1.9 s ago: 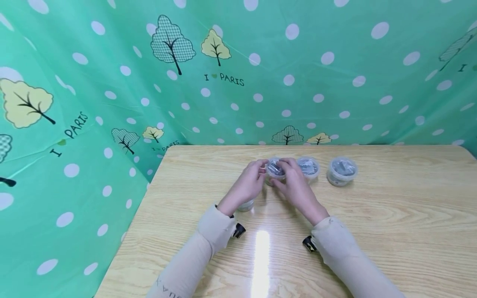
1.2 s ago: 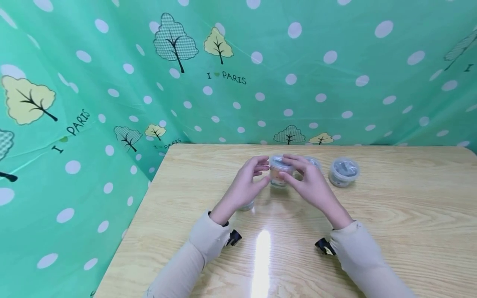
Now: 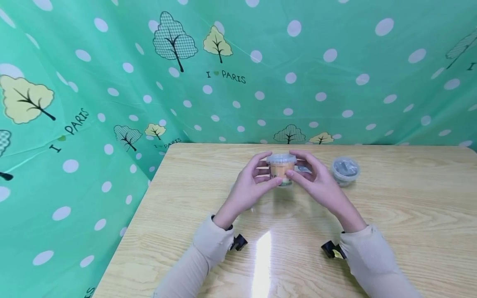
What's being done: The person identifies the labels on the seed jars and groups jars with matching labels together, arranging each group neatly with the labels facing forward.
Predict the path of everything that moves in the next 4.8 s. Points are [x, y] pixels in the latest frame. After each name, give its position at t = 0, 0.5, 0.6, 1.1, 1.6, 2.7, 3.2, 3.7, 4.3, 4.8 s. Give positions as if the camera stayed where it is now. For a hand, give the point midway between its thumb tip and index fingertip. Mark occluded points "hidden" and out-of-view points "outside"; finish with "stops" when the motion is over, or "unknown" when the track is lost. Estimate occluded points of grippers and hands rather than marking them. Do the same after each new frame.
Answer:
left hand: [276, 165] [274, 167] [272, 167] [272, 169] [271, 169] [272, 170] [271, 170] [269, 170] [271, 174] [272, 174]
right hand: [287, 163] [287, 166] [288, 166] [288, 168] [287, 170] [287, 170] [287, 169] [285, 169] [284, 175] [284, 175]

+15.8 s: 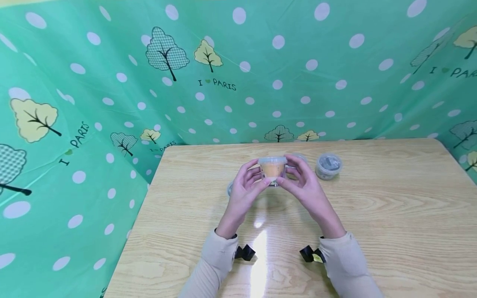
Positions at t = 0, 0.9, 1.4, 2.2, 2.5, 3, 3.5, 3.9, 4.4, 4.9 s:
clear seed jar with orange label: [273, 171] [274, 171] [271, 171] [272, 171] [273, 171] [273, 172] [272, 172] [271, 172] [266, 172] [259, 172]
left hand: [261, 171] [261, 171] [260, 171] [262, 171] [260, 169] [259, 169] [259, 170] [259, 170] [253, 166] [245, 165]
right hand: [280, 168] [280, 169] [279, 168] [278, 167] [279, 167] [279, 168] [280, 165] [280, 161] [276, 160] [267, 160]

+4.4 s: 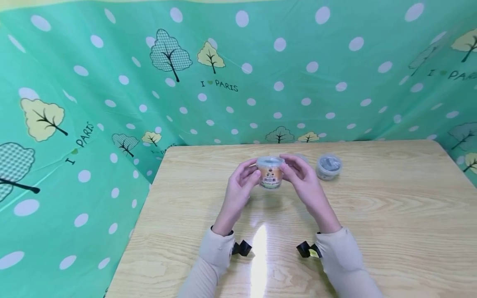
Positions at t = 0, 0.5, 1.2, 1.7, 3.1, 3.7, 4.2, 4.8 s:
clear seed jar with orange label: [270, 172] [261, 172] [255, 168] [250, 164] [241, 164] [239, 168] stops
left hand: [256, 167] [249, 165] [243, 162] [239, 157] [229, 163] [228, 168] [228, 169] [226, 164]
right hand: [280, 160] [270, 160] [261, 160] [256, 158] [243, 162] [241, 168] [242, 169] [248, 165]

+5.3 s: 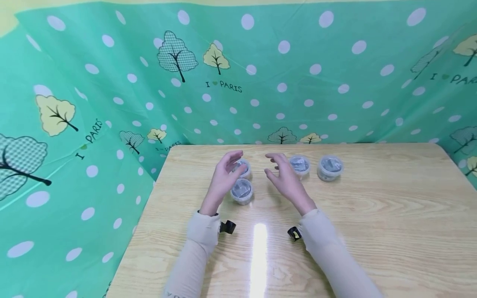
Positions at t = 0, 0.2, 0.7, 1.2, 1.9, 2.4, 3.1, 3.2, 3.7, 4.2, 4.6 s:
left hand: [241, 159] [246, 160] [261, 162] [276, 164] [282, 164] [286, 166] [290, 166] [290, 166] [289, 165] [288, 161] [287, 162]
right hand: [263, 163] [270, 162] [292, 160] [303, 164] [301, 166] [300, 166] [301, 166] [301, 166] [300, 166] [299, 162] [298, 162]

